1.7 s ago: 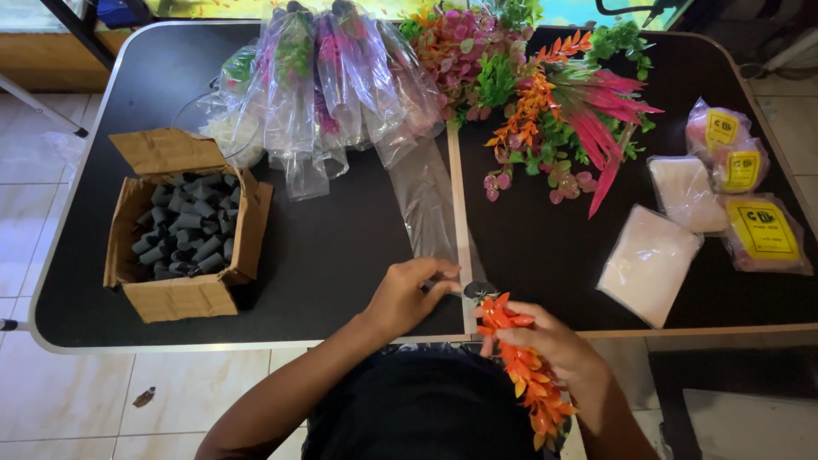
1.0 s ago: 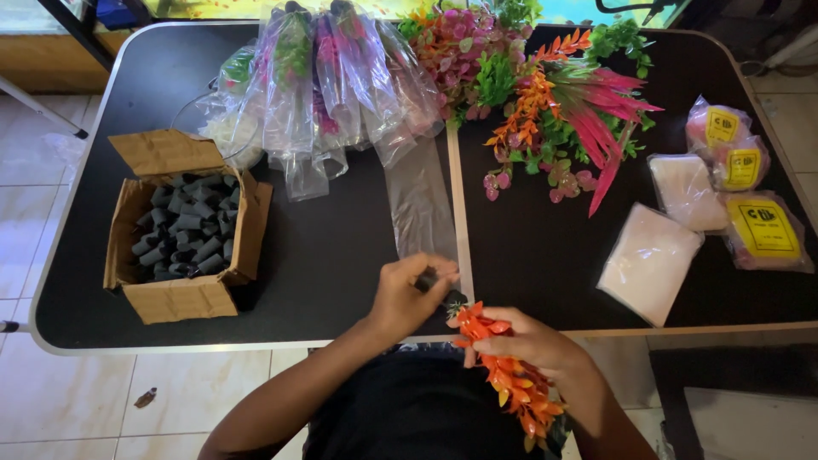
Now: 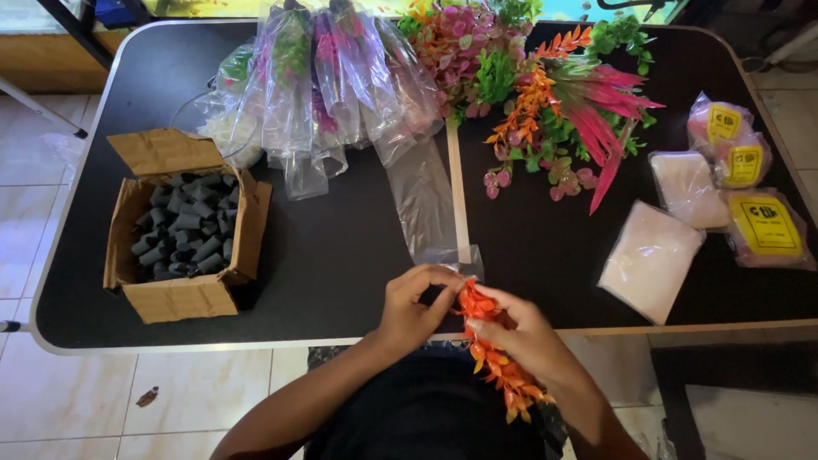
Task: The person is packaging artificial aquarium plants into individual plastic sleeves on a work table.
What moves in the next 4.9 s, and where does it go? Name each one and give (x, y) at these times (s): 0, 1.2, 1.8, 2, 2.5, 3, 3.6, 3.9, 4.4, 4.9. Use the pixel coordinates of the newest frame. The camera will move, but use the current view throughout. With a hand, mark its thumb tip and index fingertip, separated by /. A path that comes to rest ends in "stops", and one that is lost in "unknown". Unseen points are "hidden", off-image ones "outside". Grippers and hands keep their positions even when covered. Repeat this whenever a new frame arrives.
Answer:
orange artificial plant: (492, 339) (492, 331) (488, 330) (488, 329) (487, 326) (487, 319) (483, 312) (481, 306) (482, 316) (478, 318)
left hand: (458, 286)/(462, 285) (456, 288)/(454, 293) (420, 332)/(462, 255) (431, 323)/(463, 252) (446, 296)/(469, 241) (445, 270)/(458, 241) (464, 306)/(472, 249) (432, 252)/(383, 209) (419, 243)/(449, 273) (443, 244)/(465, 257)
right hand: (470, 324)/(470, 284) (483, 295)/(464, 276) (477, 312)/(466, 284) (480, 310)/(468, 283) (477, 298)/(464, 273) (482, 297)/(467, 273) (478, 288)/(472, 258) (481, 285)/(478, 254) (471, 289)/(465, 257) (467, 295)/(459, 267)

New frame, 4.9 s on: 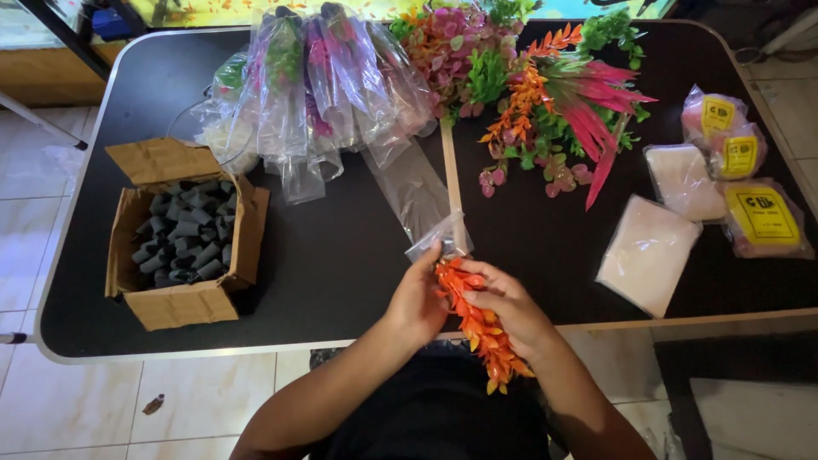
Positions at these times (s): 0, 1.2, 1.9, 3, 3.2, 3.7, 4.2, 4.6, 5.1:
orange artificial plant: (477, 316) (490, 314) (487, 313) (489, 321) (500, 324) (501, 321) (473, 320) (473, 317) (472, 311)
clear plastic sleeve: (415, 198) (417, 209) (414, 216) (399, 229) (390, 229) (389, 228) (392, 228) (397, 229) (401, 230)
left hand: (440, 243)/(463, 255) (459, 263)/(466, 274) (461, 282)/(470, 288) (464, 266)/(468, 276) (463, 267)/(477, 273) (444, 262)/(480, 272) (445, 260)/(477, 280) (458, 269)/(478, 283) (472, 273)/(483, 286)
right hand: (465, 293)/(457, 265) (481, 288)/(453, 262) (480, 296)/(450, 269) (478, 292)/(498, 268) (489, 279)/(489, 273) (485, 279)/(482, 275) (456, 295)/(477, 285) (471, 302)/(487, 277) (477, 301)/(473, 283)

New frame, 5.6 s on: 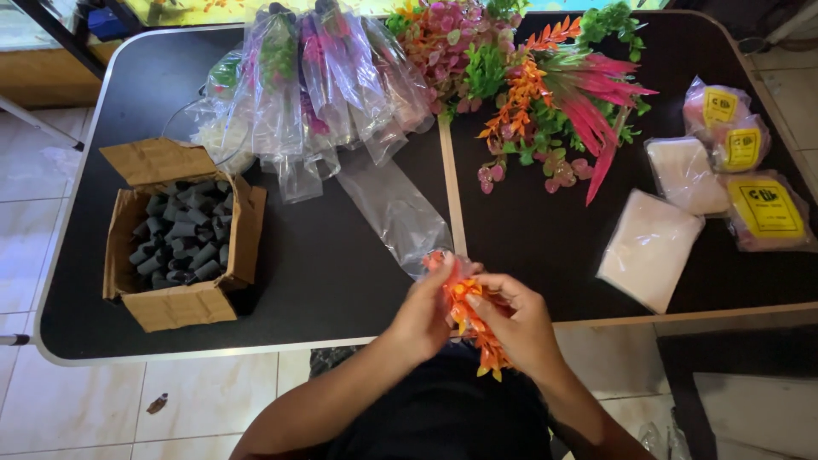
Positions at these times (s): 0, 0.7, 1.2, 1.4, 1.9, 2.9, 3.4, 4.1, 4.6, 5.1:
orange artificial plant: (465, 307) (463, 308) (460, 307) (462, 300) (454, 283) (469, 276) (466, 268) (466, 255) (468, 251) (476, 249)
clear plastic sleeve: (404, 227) (412, 221) (417, 221) (420, 219) (420, 215) (434, 216) (436, 217) (439, 217) (440, 216) (448, 226)
left hand: (453, 258)/(468, 264) (448, 247)/(465, 256) (460, 255)/(471, 258) (476, 274)/(476, 276) (438, 235)/(457, 243) (460, 268)/(486, 289) (485, 265)/(473, 251) (446, 219)/(471, 230) (489, 239)/(481, 240) (507, 261)/(496, 249)
right hand: (460, 300)/(467, 282) (466, 300)/(489, 274) (471, 313)/(471, 299) (479, 302)/(481, 297) (463, 329)/(474, 289) (492, 305)/(503, 295) (485, 303)/(501, 291) (485, 309)/(498, 265) (494, 301)/(499, 258) (504, 284)/(531, 258)

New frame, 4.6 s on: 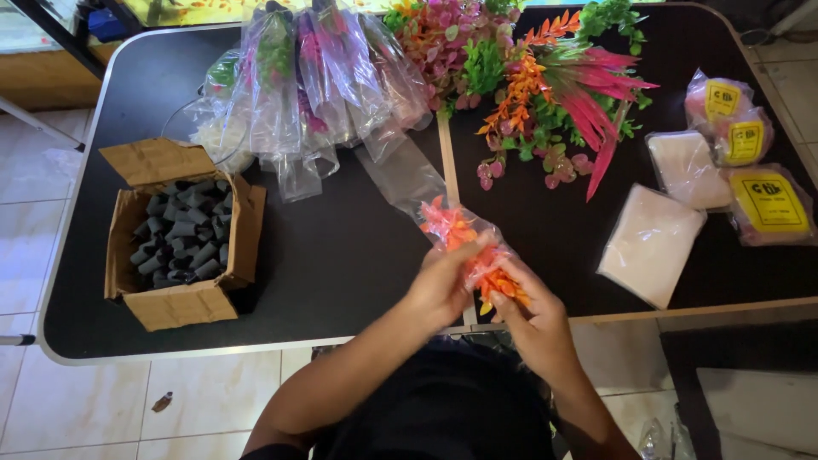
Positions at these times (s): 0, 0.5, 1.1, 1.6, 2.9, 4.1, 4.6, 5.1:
orange artificial plant: (468, 249) (476, 247) (477, 250) (479, 215) (487, 208) (447, 216) (415, 231) (410, 229)
clear plastic sleeve: (440, 215) (448, 224) (451, 234) (460, 209) (489, 201) (444, 184) (399, 206) (377, 219)
left hand: (489, 238)/(481, 239) (507, 259)/(496, 247) (501, 250)/(501, 245) (448, 236)/(485, 235) (485, 292)/(488, 254) (479, 276)/(463, 241) (444, 237)/(433, 220) (367, 197)/(366, 186)
right hand: (494, 300)/(499, 256) (504, 283)/(531, 256) (523, 337)/(550, 239) (505, 249)/(532, 239) (505, 155)/(542, 163) (467, 226)/(461, 208) (441, 296)/(446, 239) (498, 236)/(486, 235)

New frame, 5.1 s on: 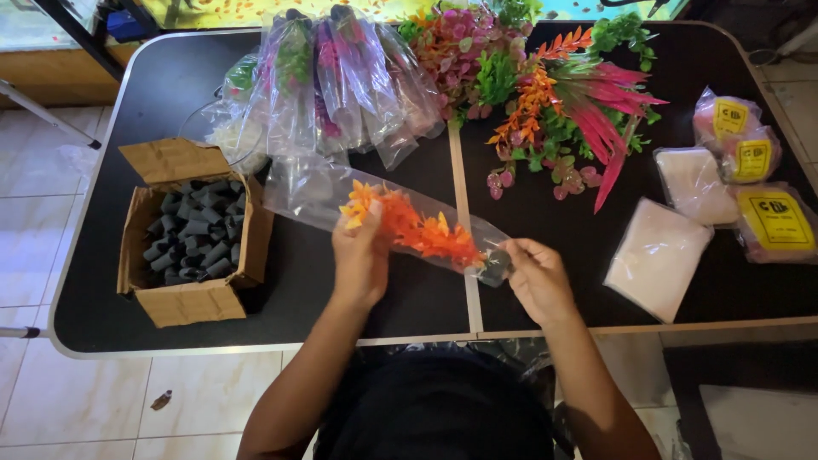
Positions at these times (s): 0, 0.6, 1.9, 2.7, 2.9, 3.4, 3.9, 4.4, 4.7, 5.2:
orange artificial plant: (419, 233) (448, 240) (433, 237) (386, 243) (383, 244) (349, 238) (332, 242) (324, 241) (312, 243) (289, 247)
clear plastic sleeve: (387, 221) (432, 235) (420, 235) (381, 249) (381, 250) (346, 257) (329, 257) (320, 254) (294, 250) (293, 254)
left hand: (379, 199)/(378, 188) (336, 210)/(340, 216) (388, 268)/(373, 222) (379, 288)/(341, 218) (415, 288)/(406, 220) (374, 252)/(357, 211) (356, 256)/(317, 214) (368, 246)/(376, 224) (341, 233)/(322, 204) (373, 245)/(351, 206)
right hand: (506, 242)/(494, 240) (549, 229)/(545, 228) (506, 247)/(534, 212) (503, 249)/(532, 214) (503, 249)/(531, 214) (501, 250)/(528, 216) (502, 249)/(530, 216) (501, 249)/(524, 217) (501, 251)/(524, 218) (508, 256)/(526, 229)

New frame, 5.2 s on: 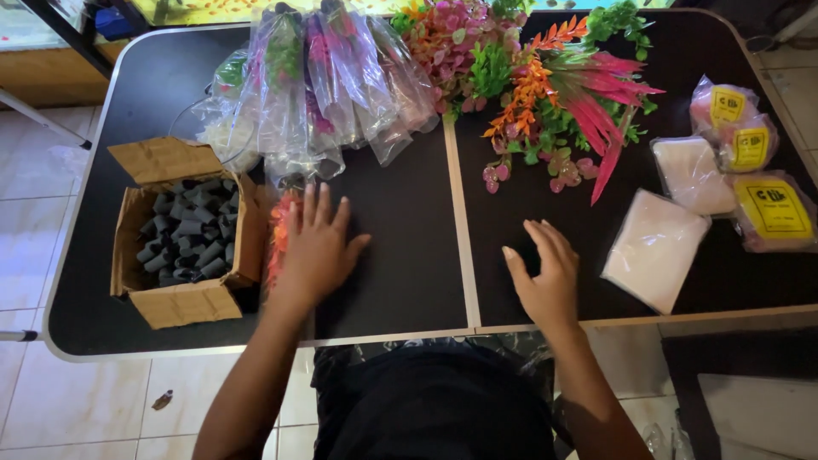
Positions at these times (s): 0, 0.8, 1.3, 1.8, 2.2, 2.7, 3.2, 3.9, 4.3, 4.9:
large white pack of plastic sleeves: (654, 250) (652, 246) (651, 247) (651, 247) (651, 246) (657, 247) (659, 239) (488, 262) (482, 263) (473, 266)
clear plastic sleeve: hidden hidden hidden hidden hidden hidden hidden hidden (415, 234) (510, 217)
left hand: (370, 241)/(346, 202) (437, 263)/(424, 227) (436, 264)/(423, 229) (436, 265)/(422, 229) (436, 264)/(422, 229) (437, 265)/(423, 229) (437, 265)/(423, 229) (463, 309)/(444, 237) (458, 293)/(441, 265) (456, 299)/(436, 255)
right hand: (505, 250)/(524, 222) (622, 277)/(634, 254) (617, 275)/(615, 268) (614, 250)/(609, 248) (619, 253)/(631, 229) (673, 251)/(664, 239) (677, 203)/(682, 202) (424, 252)/(421, 256) (416, 248)/(414, 253) (546, 208)/(558, 213)

